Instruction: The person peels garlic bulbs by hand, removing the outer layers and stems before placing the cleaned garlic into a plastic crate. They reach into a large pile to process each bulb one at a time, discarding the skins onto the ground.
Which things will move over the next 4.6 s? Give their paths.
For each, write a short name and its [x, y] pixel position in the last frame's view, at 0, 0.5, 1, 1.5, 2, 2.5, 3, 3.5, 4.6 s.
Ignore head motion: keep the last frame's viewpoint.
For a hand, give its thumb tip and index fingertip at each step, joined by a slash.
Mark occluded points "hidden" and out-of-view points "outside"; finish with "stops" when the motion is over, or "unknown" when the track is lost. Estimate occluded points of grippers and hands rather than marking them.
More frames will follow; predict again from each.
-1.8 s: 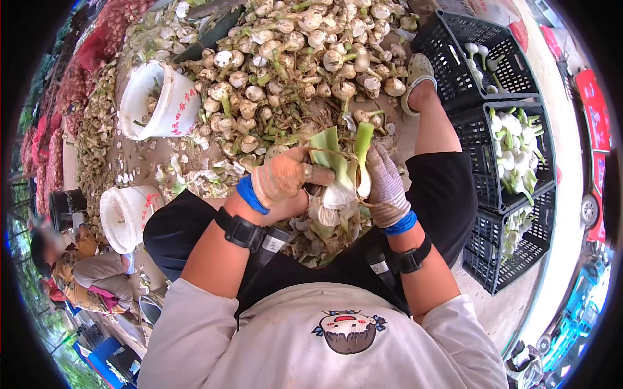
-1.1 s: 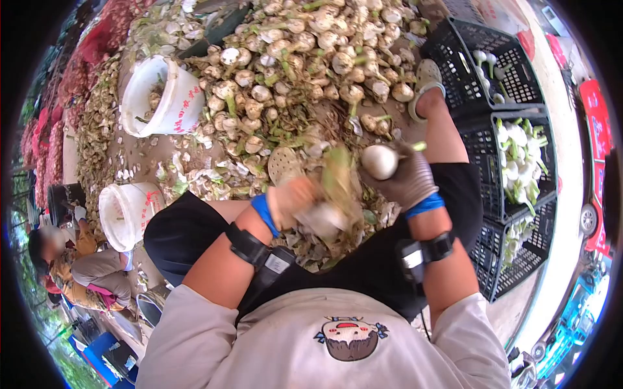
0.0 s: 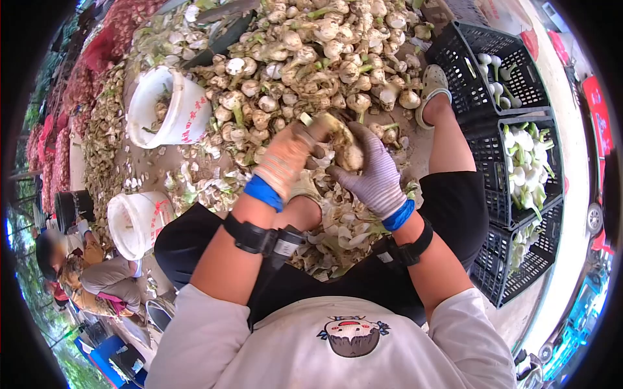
garlic bulb with green stem: [348, 154] [371, 189] [378, 178] [370, 178] [370, 187] [391, 166] [507, 62] hidden hidden
garlic bulb with green stem: hidden hidden hidden hidden hidden hidden [305, 54] [364, 131] [377, 186]
left hand: [330, 130]/[329, 133] [356, 186]/[344, 170] [351, 193]/[349, 175] [349, 193]/[351, 171] [339, 192]/[347, 182] [369, 197]/[370, 182] [313, 84]/[307, 59] [325, 114]/[334, 118] [342, 168]/[342, 157]
right hand: [333, 175]/[349, 129] [353, 205]/[371, 164] [390, 171]/[381, 161] [378, 180]/[386, 161] [384, 168]/[366, 168] [400, 151]/[384, 146] [470, 100]/[444, 94] [361, 148]/[376, 106] [392, 158]/[373, 163]

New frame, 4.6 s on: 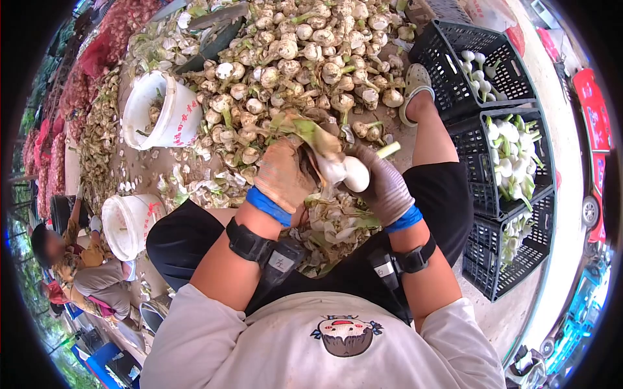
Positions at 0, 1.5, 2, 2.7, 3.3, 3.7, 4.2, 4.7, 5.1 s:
garlic bulb with green stem: hidden [346, 168] [363, 180] [363, 161] [470, 50] hidden hidden hidden hidden
garlic bulb with green stem: hidden hidden hidden hidden hidden [323, 141] [347, 168] [343, 162] [349, 188]
left hand: [320, 158]/[320, 148] [320, 168]/[311, 162] [313, 162]/[317, 150] [339, 175]/[338, 161] [289, 101]/[280, 100] [312, 135]/[307, 130] [332, 193]/[339, 177] [315, 189]/[321, 173] [330, 191]/[332, 173]
right hand: [367, 147]/[350, 153] [336, 182]/[348, 141] [394, 139]/[357, 156] [375, 140]/[357, 142] [400, 89]/[383, 92] [321, 157]/[324, 118] [365, 151]/[346, 151] [338, 175]/[354, 146] [365, 150]/[354, 149]

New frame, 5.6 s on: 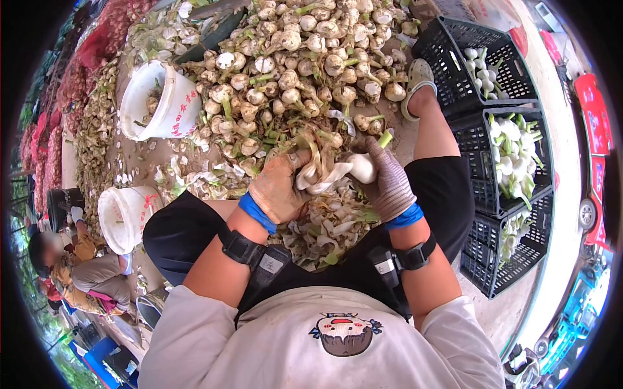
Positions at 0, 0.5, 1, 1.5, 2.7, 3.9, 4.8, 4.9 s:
garlic bulb with green stem: [363, 167] [494, 60] hidden hidden hidden hidden hidden hidden
garlic bulb with green stem: hidden [291, 80] [334, 126] [349, 153] [549, 201] hidden hidden hidden
garlic bulb with green stem: [334, 131] [334, 131] hidden hidden [341, 136] [383, 170] [537, 194] [528, 188]
left hand: [319, 178]/[337, 158] [297, 111]/[300, 100] [328, 112]/[321, 118] [326, 167]/[330, 156] [330, 134]/[326, 126] [328, 151]/[336, 143] [299, 99]/[300, 96] [300, 100]/[299, 96]
right hand: [372, 139]/[359, 142] [459, 92]/[433, 85] [336, 140]/[339, 106] [353, 164]/[345, 146] [491, 143]/[477, 120] [400, 136]/[375, 152] [471, 118]/[437, 104] [454, 116]/[423, 108]

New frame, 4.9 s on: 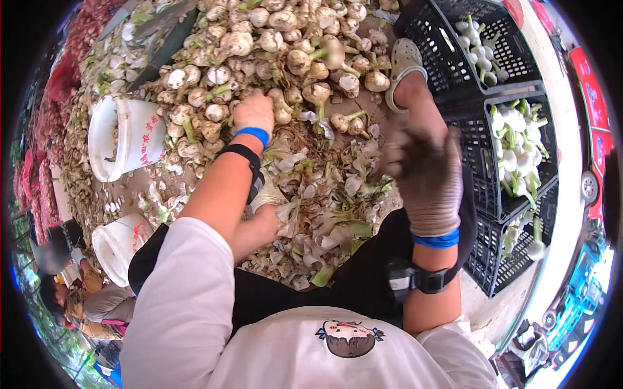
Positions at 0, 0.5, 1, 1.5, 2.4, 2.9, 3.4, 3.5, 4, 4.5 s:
garlic bulb with green stem: hidden [317, 190] [335, 215] [348, 242] [484, 34] hidden hidden hidden hidden hidden
garlic bulb with thick green stem: [316, 93] [316, 93] [316, 93] [316, 93] [316, 93] [337, 122] [316, 203] [317, 217] [318, 208] [340, 217]
left hand: [263, 110]/[263, 105] [295, 171]/[298, 163] [311, 239]/[313, 217] [255, 202]/[270, 179] [314, 147]/[319, 126] [327, 124]/[317, 110] [280, 184]/[282, 167] [276, 204]/[283, 183] [280, 226]/[287, 217] [268, 198]/[269, 171]
right hand: [451, 136]/[408, 126] [317, 206]/[318, 163] [356, 183]/[332, 194] [364, 191]/[327, 202] [494, 83]/[456, 63] [350, 123]/[364, 82] [295, 240]/[310, 166] [326, 229]/[324, 165] [343, 204]/[325, 174] [374, 198]/[317, 200]

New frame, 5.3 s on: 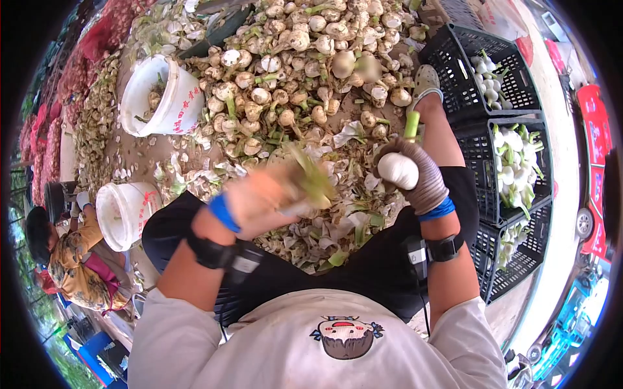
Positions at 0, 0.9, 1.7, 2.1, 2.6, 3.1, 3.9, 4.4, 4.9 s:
garlic bulb with thick green stem: [398, 170] [415, 186] [427, 57] [388, 77] stops
garlic bulb with green stem: hidden [319, 117] [367, 172] [360, 190] [368, 191] [336, 189] [364, 200] [360, 200] [363, 206]
left hand: [288, 202]/[298, 179] [322, 123]/[312, 109] [355, 168]/[360, 147] [355, 174]/[349, 171] [355, 210]/[367, 189] [321, 192]/[325, 165] [349, 201]/[362, 172] [346, 195]/[348, 178] [337, 187]/[338, 168]
right hand: [396, 143]/[381, 151] [416, 183]/[411, 163] [351, 183]/[365, 160] [356, 206]/[364, 164] [386, 166]/[370, 168] [376, 183]/[370, 144] [376, 174]/[355, 192] [367, 177]/[349, 195] [377, 179]/[354, 186]

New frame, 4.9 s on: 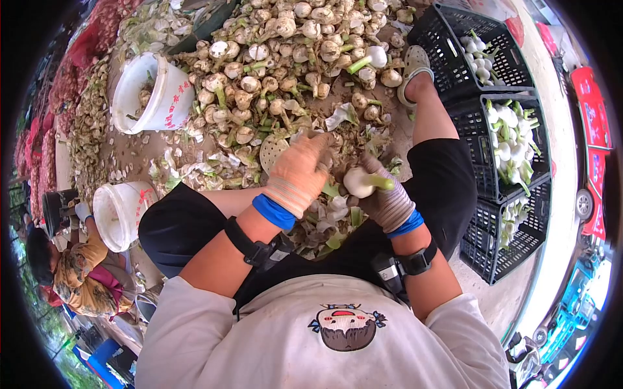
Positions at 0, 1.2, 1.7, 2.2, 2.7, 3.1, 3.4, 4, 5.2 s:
garlic bulb with green stem: [358, 182] [449, 78] hidden hidden hidden hidden hidden hidden hidden
garlic bulb with green stem: hidden hidden hidden [362, 104] [355, 170] [363, 156] [369, 167] [375, 155] hidden
left hand: [330, 163]/[329, 143] [298, 161]/[297, 150] [335, 53]/[341, 44] [349, 100]/[348, 88] [329, 160]/[327, 153] [334, 179]/[344, 164] [335, 193]/[342, 174] [332, 189]/[342, 176] [318, 141]/[322, 136]
right hand: [370, 153]/[347, 163] [457, 80]/[438, 76] [376, 64]/[378, 45] [360, 107]/[373, 89] [344, 188]/[350, 144] [376, 153]/[364, 150] [372, 151]/[371, 134] [382, 141]/[361, 136] [340, 153]/[346, 111]

